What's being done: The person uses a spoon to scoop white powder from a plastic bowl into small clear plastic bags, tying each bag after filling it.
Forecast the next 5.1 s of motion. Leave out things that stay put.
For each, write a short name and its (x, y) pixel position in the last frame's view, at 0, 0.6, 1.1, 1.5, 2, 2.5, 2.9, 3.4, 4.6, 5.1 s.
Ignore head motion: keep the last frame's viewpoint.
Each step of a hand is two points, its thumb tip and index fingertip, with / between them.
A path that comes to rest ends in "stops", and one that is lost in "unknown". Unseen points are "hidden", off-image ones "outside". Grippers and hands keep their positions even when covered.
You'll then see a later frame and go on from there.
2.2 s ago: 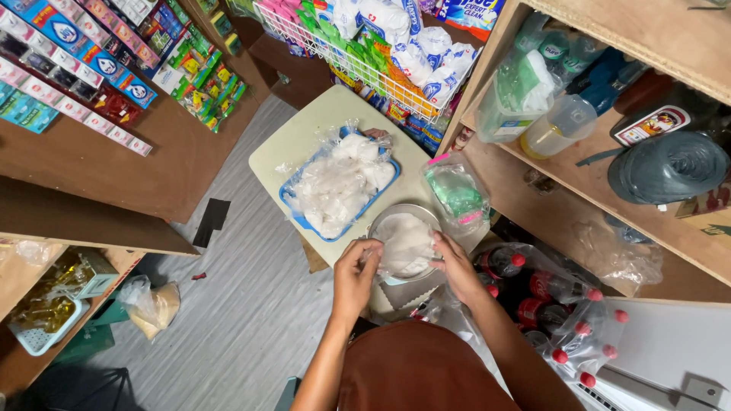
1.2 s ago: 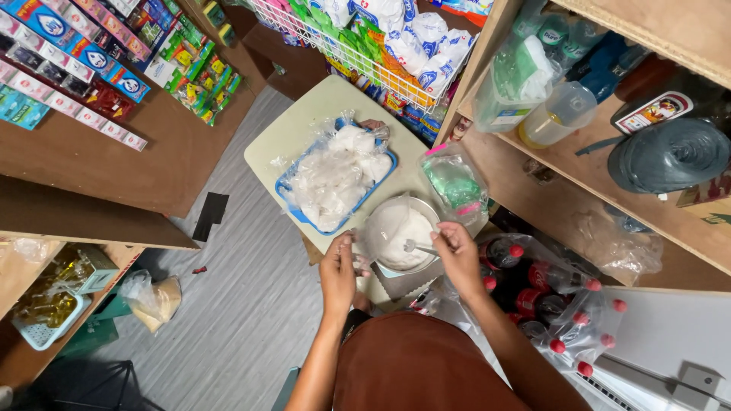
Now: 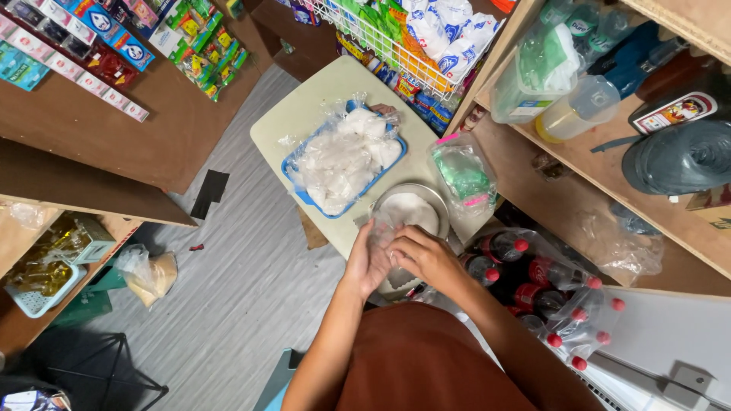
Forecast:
metal spoon: hidden (421, 235) (413, 235) (406, 234) (438, 224) (425, 221) (419, 213) (429, 213) (431, 220) (426, 216)
small clear plastic bag: (384, 232) (350, 236) (349, 237) (349, 233) (373, 218) (397, 210) (391, 211) (362, 219) (385, 213) (384, 211)
left hand: (369, 221)/(388, 223) (325, 212)/(330, 201) (323, 217)/(328, 208) (326, 215)/(331, 207) (351, 199)/(352, 190) (379, 195)/(378, 183) (375, 196)/(376, 186) (345, 204)/(345, 193) (366, 197)/(370, 186) (365, 196)/(369, 184)
right hand: (397, 258)/(394, 247) (434, 243)/(437, 237) (423, 232)/(423, 230) (412, 235)/(410, 234) (452, 228)/(450, 221) (436, 229)/(432, 219) (439, 228)/(430, 215) (440, 224)/(438, 216) (450, 230)/(444, 219) (450, 233)/(445, 223)

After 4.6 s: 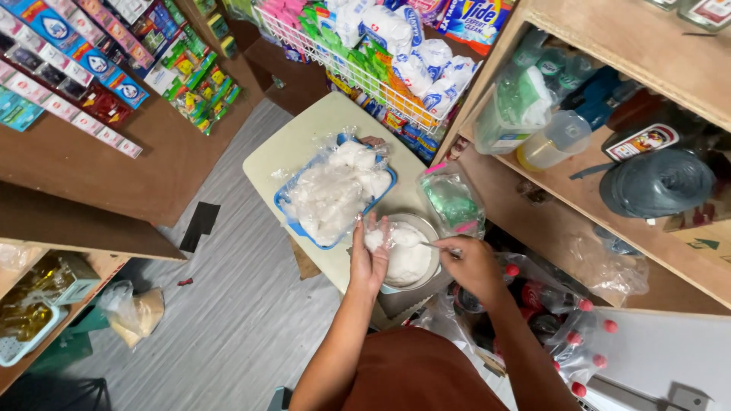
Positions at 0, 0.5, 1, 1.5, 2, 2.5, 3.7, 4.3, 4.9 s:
metal spoon: (424, 243) (419, 240) (401, 241) (394, 250) (418, 240) (409, 243) (391, 248) (402, 248) (394, 245)
small clear plastic bag: (378, 237) (377, 236) (351, 243) (344, 248) (359, 243) (383, 238) (341, 242) (350, 243) (377, 243)
left hand: (359, 222)/(363, 212) (359, 222)/(362, 210) (332, 229)/(334, 218) (324, 236)/(326, 225) (340, 228)/(343, 218) (363, 223)/(367, 212) (320, 228)/(324, 218) (330, 229)/(334, 218) (356, 226)/(360, 215)
right hand: (442, 253)/(436, 242) (442, 256)/(437, 246) (415, 244)/(411, 239) (404, 251)/(398, 249) (431, 245)/(426, 239) (424, 251)/(420, 243) (403, 248)/(400, 245) (413, 251)/(410, 247) (408, 250)/(402, 244)

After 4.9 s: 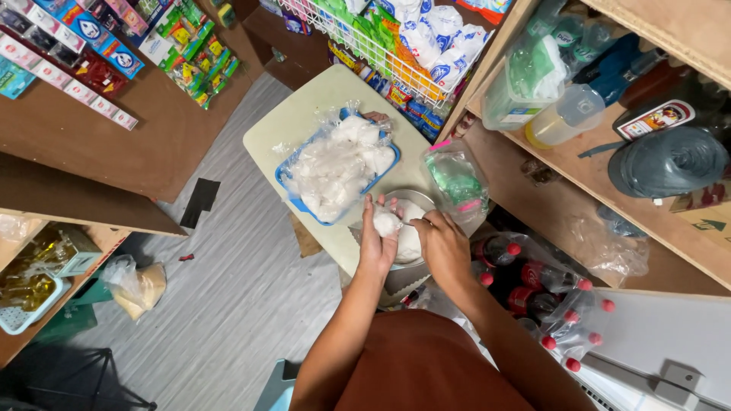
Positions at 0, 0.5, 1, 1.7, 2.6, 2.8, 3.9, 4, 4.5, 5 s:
metal spoon: (407, 224) (435, 215) (431, 224) (426, 236) stops
small clear plastic bag: (387, 221) (383, 218) (397, 224) (414, 220) (422, 218) (422, 217) (409, 230) (410, 232) (406, 228) (393, 230)
left hand: (368, 203)/(371, 193) (365, 202)/(369, 192) (379, 206)/(384, 196) (391, 215)/(395, 218) (413, 206)/(406, 196) (414, 208)/(408, 195) (406, 229)/(401, 216) (404, 223)/(402, 214) (388, 218)/(388, 218) (372, 209)/(392, 204)
right hand: (421, 230)/(415, 223) (452, 221)/(450, 213) (419, 221)/(420, 226) (428, 203)/(431, 210) (438, 210)/(441, 213) (432, 212)/(443, 205) (413, 230)/(411, 226) (414, 228)/(411, 223) (416, 216)/(413, 216) (407, 227)/(403, 225)

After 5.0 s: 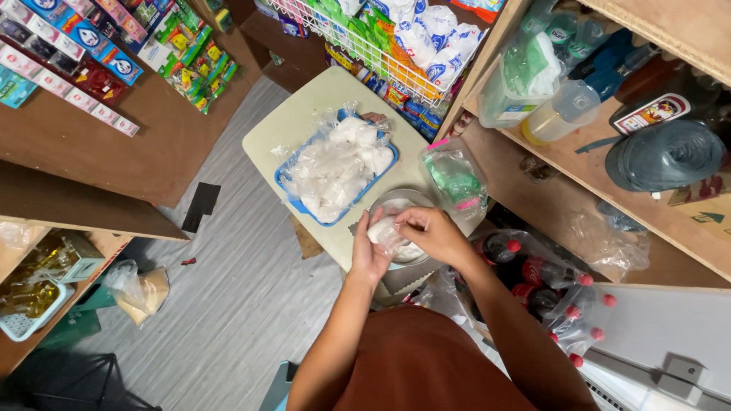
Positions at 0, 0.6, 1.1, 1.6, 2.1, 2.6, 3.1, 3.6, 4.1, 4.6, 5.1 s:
metal spoon: (418, 238) (416, 238) (408, 238) (399, 233) (450, 219) (410, 219) (432, 213) (404, 227) (395, 232) (444, 215) (414, 218)
small clear plastic bag: (386, 233) (345, 220) (342, 224) (342, 224) (363, 214) (384, 219) (363, 214) (346, 214) (345, 219) (359, 214) (382, 223)
left hand: (365, 212)/(385, 207) (315, 208)/(329, 194) (311, 213)/(328, 198) (311, 215)/(326, 199) (336, 204)/(351, 190) (358, 206)/(370, 193) (331, 206)/(344, 188) (311, 208)/(322, 189) (309, 213)/(321, 195) (325, 207)/(337, 190) (351, 211)/(365, 195)
right hand: (399, 229)/(395, 227) (426, 242)/(430, 230) (421, 241)/(419, 238) (408, 234)/(405, 232) (469, 224)/(467, 215) (424, 226)/(417, 218) (454, 225)/(450, 210) (414, 227)/(412, 224) (403, 233)/(401, 231) (457, 218)/(455, 210) (428, 228)/(422, 219)

